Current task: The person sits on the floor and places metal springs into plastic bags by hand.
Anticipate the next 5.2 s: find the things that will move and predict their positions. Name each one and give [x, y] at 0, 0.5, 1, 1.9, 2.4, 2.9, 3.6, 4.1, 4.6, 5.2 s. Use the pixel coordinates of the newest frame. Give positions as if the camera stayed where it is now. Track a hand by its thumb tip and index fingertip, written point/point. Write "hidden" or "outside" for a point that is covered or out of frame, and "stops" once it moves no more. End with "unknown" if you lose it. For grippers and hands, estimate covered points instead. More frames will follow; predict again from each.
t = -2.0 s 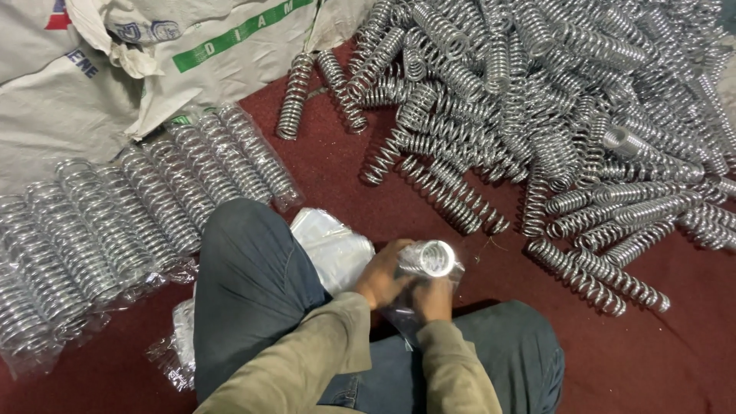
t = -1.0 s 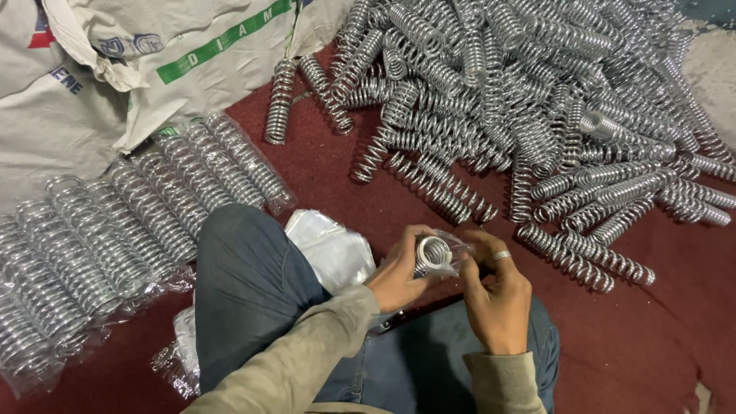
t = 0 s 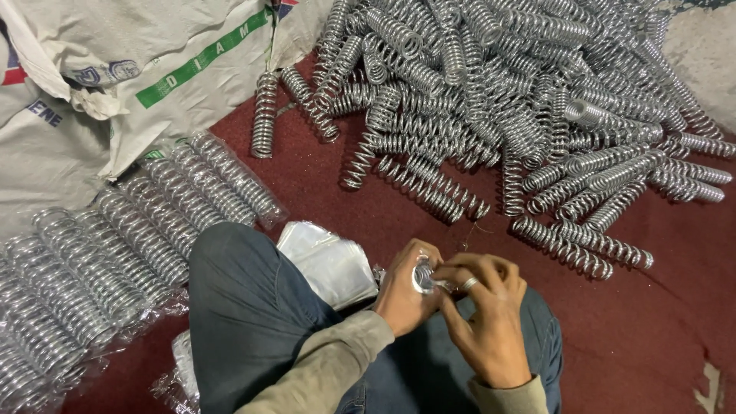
chrome coil spring: [423, 277] [430, 295] [136, 179] [127, 260] [127, 260] [127, 260] hidden hidden hidden hidden
clear plastic bag: [425, 278] [426, 293] [134, 176] [127, 260] [127, 260] [127, 260] hidden hidden hidden hidden
chrome coil spring: [363, 155] [363, 155] [363, 155] [383, 169] [409, 283] [420, 273] [420, 273] [420, 273] [420, 273] [413, 281]
clear plastic bag: hidden hidden hidden hidden [342, 344] [362, 322] [445, 357] [400, 363] [448, 304] [425, 264]
left hand: [444, 289]/[434, 271] [407, 307]/[398, 294] [193, 216]/[116, 192] [395, 312]/[390, 308] [341, 318]/[336, 283] [364, 316]/[367, 269] [401, 326]/[415, 313] [389, 295]/[400, 329] [412, 254]/[412, 260] [380, 276]/[381, 271]
right hand: [435, 291]/[434, 275] [459, 316]/[433, 284] [374, 308]/[387, 250] [379, 214]/[385, 187] [411, 263]/[415, 266] [386, 309]/[377, 261] [444, 328]/[442, 313] [431, 333]/[431, 337] [442, 260]/[437, 264] [419, 280]/[419, 270]

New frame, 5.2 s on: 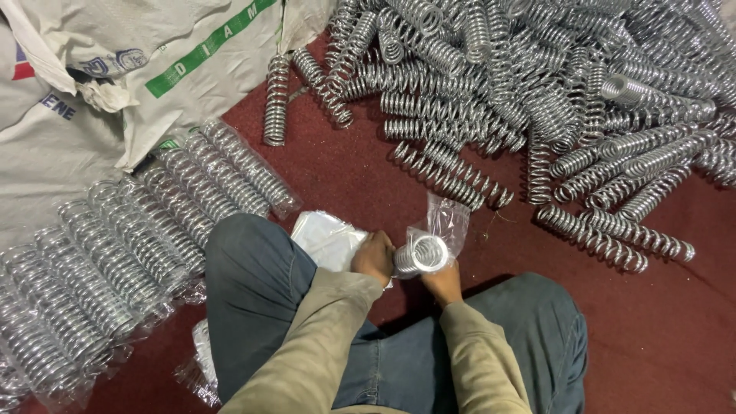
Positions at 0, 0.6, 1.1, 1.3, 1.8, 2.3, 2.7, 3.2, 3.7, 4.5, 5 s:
chrome coil spring: [421, 255] [418, 226] [447, 298] [447, 316] [235, 154] [199, 180] hidden hidden hidden hidden hidden
clear plastic bag: [435, 239] [418, 217] [446, 297] [446, 315] [236, 154] [199, 180] hidden hidden hidden hidden hidden
chrome coil spring: [438, 176] [438, 176] [438, 176] [438, 176] [438, 176] [438, 176] [391, 193] [429, 240] [455, 286] stops
clear plastic bag: hidden hidden hidden hidden hidden hidden hidden hidden hidden [354, 202] [417, 330]
left hand: [389, 252]/[390, 246] [427, 259]/[403, 237] [467, 292]/[466, 293] [484, 328]/[491, 302] [232, 194]/[270, 178] [209, 249]/[218, 208] [348, 243]/[333, 229] [328, 212]/[328, 190] [324, 225]/[322, 219] [326, 209]/[348, 183] [430, 322]/[409, 306]
right hand: [427, 255]/[428, 245] [409, 298]/[431, 243] [456, 300]/[465, 300] [475, 318]/[474, 272] [460, 300]/[472, 280] [433, 219]/[457, 179] [405, 217]/[421, 204] [402, 249]/[416, 227] [456, 244]/[494, 227] [466, 259]/[482, 242] [472, 288]/[471, 290]

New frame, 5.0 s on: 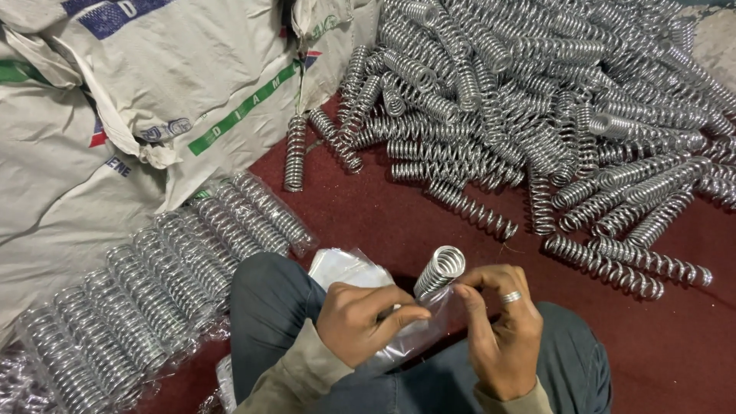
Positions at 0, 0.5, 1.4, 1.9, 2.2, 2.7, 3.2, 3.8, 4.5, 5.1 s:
chrome coil spring: [438, 273] [438, 273] [438, 273] [432, 278] [432, 285] [430, 260] [409, 320] [426, 337] [192, 250] [180, 258]
clear plastic bag: [416, 325] [473, 369] [437, 336] [432, 285] [429, 274] [433, 253] [413, 322] [428, 338] [192, 250] [180, 258]
chrome coil spring: [473, 210] [473, 210] [473, 210] [473, 210] [473, 210] [473, 210] [473, 210] [473, 210] [473, 210] [444, 220]
right hand: [461, 285]/[462, 288] [502, 314]/[486, 320] [455, 296]/[453, 302] [434, 284]/[435, 286] [437, 293]/[441, 287] [413, 325]/[428, 287] [423, 313]/[418, 308] [438, 339]/[439, 299] [462, 336]/[465, 321] [457, 256]/[484, 233]

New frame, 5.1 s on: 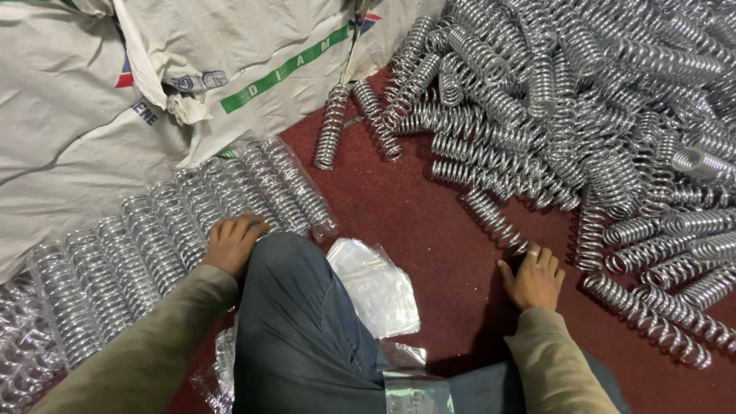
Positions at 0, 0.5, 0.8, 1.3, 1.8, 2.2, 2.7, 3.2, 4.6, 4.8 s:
chrome coil spring: [497, 222] [475, 246] [479, 297] [479, 300] [479, 300] [479, 300] [479, 300] [479, 300] [484, 294] [483, 334]
clear plastic bag: hidden hidden [413, 344] [441, 373] [504, 404] [493, 406] [486, 407] [483, 349] [490, 288] [487, 330]
left hand: [261, 240]/[267, 226] [381, 310]/[366, 300] [401, 328]/[389, 327] [445, 324]/[427, 292] [467, 365]/[484, 340] [486, 367]/[488, 375] [476, 368]/[483, 380] [480, 306]/[481, 307] [459, 335]/[455, 303] [486, 356]/[470, 321]
right hand: [499, 262]/[534, 244] [482, 283]/[500, 254] [471, 290]/[490, 278] [470, 333]/[487, 282] [560, 374]/[551, 375] [538, 389]/[529, 386] [536, 383]/[523, 384] [514, 321]/[513, 327] [443, 341]/[464, 316] [454, 372]/[494, 328]

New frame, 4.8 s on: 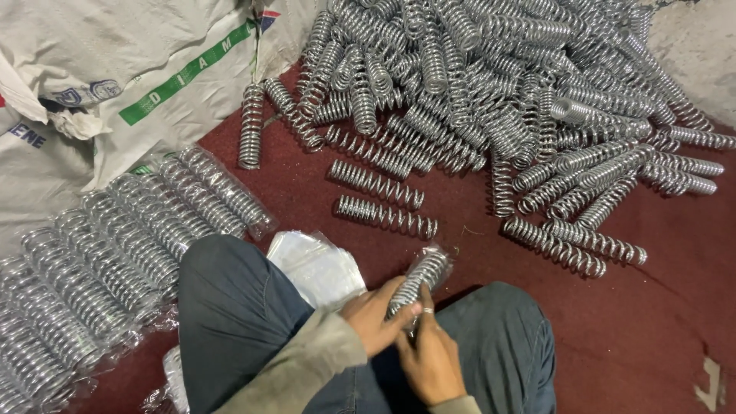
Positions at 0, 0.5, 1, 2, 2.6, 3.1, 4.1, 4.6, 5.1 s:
chrome coil spring: [416, 287] [415, 330] [381, 299] hidden hidden hidden hidden hidden hidden
clear plastic bag: [419, 283] [415, 330] [381, 299] hidden hidden hidden hidden hidden hidden
chrome coil spring: [386, 217] [386, 217] [386, 217] [391, 214] [386, 242] [378, 256] [378, 256] [378, 256] [389, 267]
clear plastic bag: hidden hidden hidden hidden hidden [359, 238] [359, 366] [352, 338] [380, 279]
left hand: [418, 304]/[405, 280] [439, 337]/[442, 331] [403, 322]/[395, 297] [308, 250]/[296, 244] [300, 230]/[297, 229] [349, 210]/[351, 211] [390, 333]/[393, 319] [370, 272]/[374, 283] [378, 260]/[379, 262]
right hand: [396, 328]/[426, 281] [422, 340]/[424, 333] [415, 334]/[420, 297] [424, 222]/[434, 228] [389, 243]/[399, 239] [365, 252]/[388, 213] [403, 320]/[411, 326] [398, 296]/[394, 301] [394, 263]/[389, 267]

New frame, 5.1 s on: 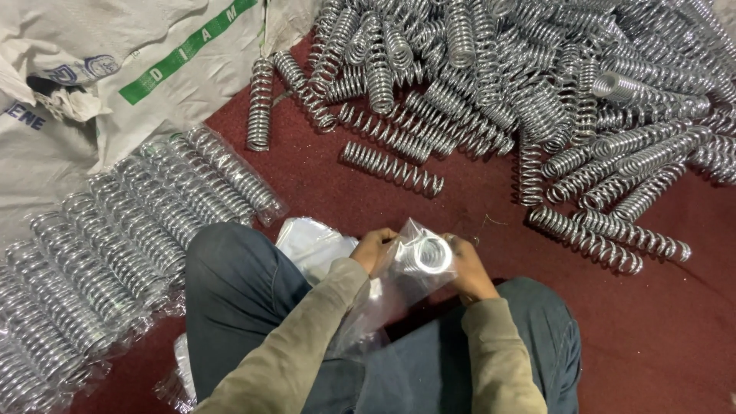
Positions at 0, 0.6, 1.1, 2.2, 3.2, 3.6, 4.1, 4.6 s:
chrome coil spring: [423, 255] [424, 260] [408, 257] [291, 147] [227, 162] stops
clear plastic bag: [408, 265] [423, 272] [407, 248] [295, 148] [227, 162] stops
chrome coil spring: [392, 168] [392, 168] [392, 168] [392, 168] [384, 162] [403, 214] [397, 220] [397, 220]
clear plastic bag: hidden hidden hidden hidden hidden hidden [358, 276] [386, 331]
left hand: [405, 244]/[406, 246] [408, 276]/[412, 245] [415, 298]/[395, 254] [336, 162]/[318, 139] [304, 238]/[292, 232] [298, 230]/[294, 232] [369, 272]/[356, 258] [361, 326]/[367, 298]
right hand: [426, 250]/[419, 253] [400, 284]/[409, 271] [413, 303]/[417, 265] [442, 300]/[450, 280] [425, 171]/[431, 174] [411, 213]/[423, 209] [361, 292]/[366, 249] [412, 306]/[408, 293]

